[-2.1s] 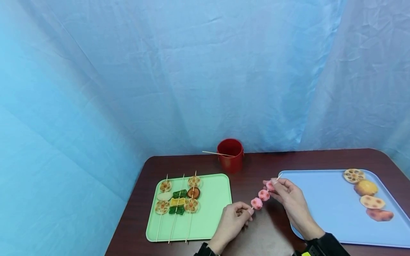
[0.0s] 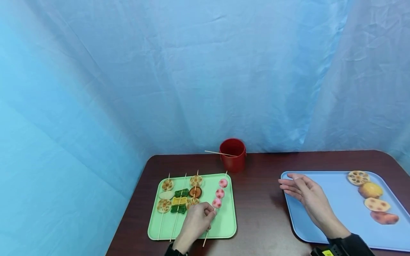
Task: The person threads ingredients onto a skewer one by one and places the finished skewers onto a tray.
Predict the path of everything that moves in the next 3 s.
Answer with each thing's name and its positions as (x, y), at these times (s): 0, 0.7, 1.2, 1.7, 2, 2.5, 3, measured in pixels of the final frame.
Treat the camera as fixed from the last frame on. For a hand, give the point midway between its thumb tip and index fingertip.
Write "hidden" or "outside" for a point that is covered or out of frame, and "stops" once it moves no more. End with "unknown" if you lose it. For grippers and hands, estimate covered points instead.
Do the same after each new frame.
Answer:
wooden skewer: (215, 208) (206, 207) stops
pink meatball: (223, 183) (209, 182) stops
pink meatball: (220, 193) (208, 192) stops
pink meatball: (217, 203) (207, 201) stops
left hand: (218, 213) (209, 211) (209, 210) (211, 177) (212, 158) (214, 151) (203, 152)
right hand: (290, 174) (290, 175) (290, 176) (291, 178) (290, 180) stops

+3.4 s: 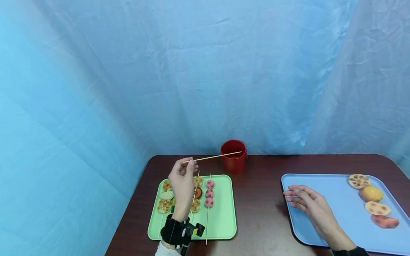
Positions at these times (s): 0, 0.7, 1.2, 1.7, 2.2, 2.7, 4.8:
wooden skewer: (213, 157) (234, 161) (260, 175) (268, 184) (272, 191) (269, 194) (245, 190)
left hand: (195, 160) (209, 169) (232, 183) (241, 190) (250, 198) (258, 203) (241, 201)
right hand: (291, 185) (285, 187) (287, 182) (286, 176) (285, 180) (281, 180) unknown

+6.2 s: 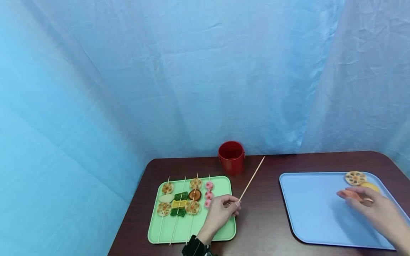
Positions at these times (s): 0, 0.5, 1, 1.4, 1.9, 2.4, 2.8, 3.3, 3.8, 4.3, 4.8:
wooden skewer: (245, 191) (247, 194) (255, 199) (258, 202) (258, 202) (258, 201) (259, 202) (260, 203) (261, 203) (262, 203) (254, 202)
brown grilled chicken wing: (352, 195) (313, 184) (294, 180) (290, 174) (288, 173) (282, 175) (275, 182) (271, 185) (264, 193) (263, 196) (256, 199)
left hand: (241, 202) (244, 205) (247, 210) (249, 213) (248, 213) (249, 211) (256, 209) (259, 207) (261, 208) (262, 208) (256, 207)
right hand: (345, 191) (313, 181) (298, 176) (295, 172) (293, 171) (286, 174) (279, 180) (274, 184) (268, 191) (267, 192) (307, 186)

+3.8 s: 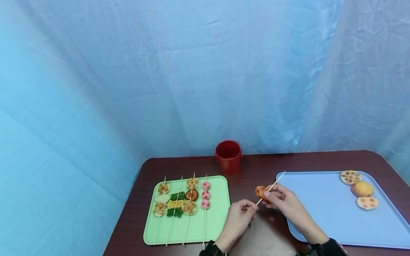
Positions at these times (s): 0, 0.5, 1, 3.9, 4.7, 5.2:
wooden skewer: (258, 203) (259, 203) (252, 202) (245, 200) (247, 202) (247, 203)
brown grilled chicken wing: (262, 193) (260, 196) (254, 199) (247, 198) (248, 199) (248, 200)
pale spotted chicken wing: (368, 203) (368, 203) (368, 203) (365, 201) (325, 183) (303, 177)
left hand: (259, 208) (259, 208) (253, 206) (246, 205) stops
right hand: (266, 190) (264, 192) (303, 186) (372, 199) (331, 181) (308, 176)

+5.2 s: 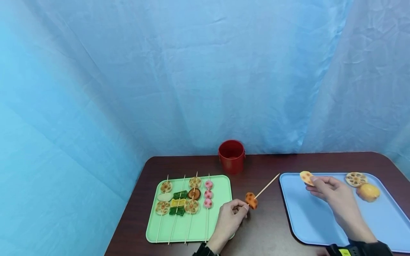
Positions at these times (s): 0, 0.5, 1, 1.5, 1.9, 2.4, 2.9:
brown grilled chicken wing: (251, 201) (254, 203) (255, 205) stops
pale spotted chicken wing: (307, 178) (295, 175) (288, 175) (282, 177) (272, 185) (265, 194) (263, 196)
right hand: (312, 177) (298, 175) (291, 174) (287, 175) (276, 183) (268, 191) (269, 193)

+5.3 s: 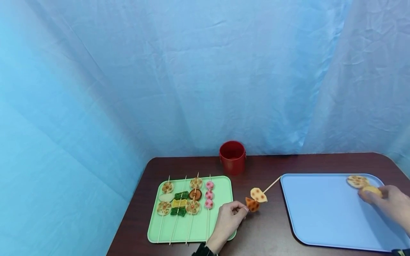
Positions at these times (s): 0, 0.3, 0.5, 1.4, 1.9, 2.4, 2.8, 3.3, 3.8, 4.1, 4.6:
wooden skewer: (250, 206) (250, 206) (250, 206) (251, 206) (251, 206) (253, 208) (256, 211) stops
brown grilled chicken wing: (252, 205) (252, 205) (252, 205) (253, 205) (253, 206) (255, 208) (258, 211) stops
pale spotted chicken wing: (258, 195) (258, 195) (258, 195) (259, 195) (259, 196) (262, 199) (266, 202) stops
round yellow food piece: hidden (370, 194) (369, 195) (339, 187) (316, 184) (308, 179) (301, 180) (294, 183) (285, 189) (279, 194) (278, 194)
left hand: (249, 210) (249, 210) (249, 210) (250, 210) (250, 210) (252, 213) (254, 215) stops

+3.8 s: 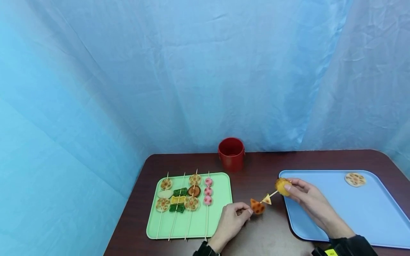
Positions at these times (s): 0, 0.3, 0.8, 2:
round yellow food piece: (284, 187) (278, 191) stops
right hand: (284, 182) (279, 187) (278, 188) (277, 190)

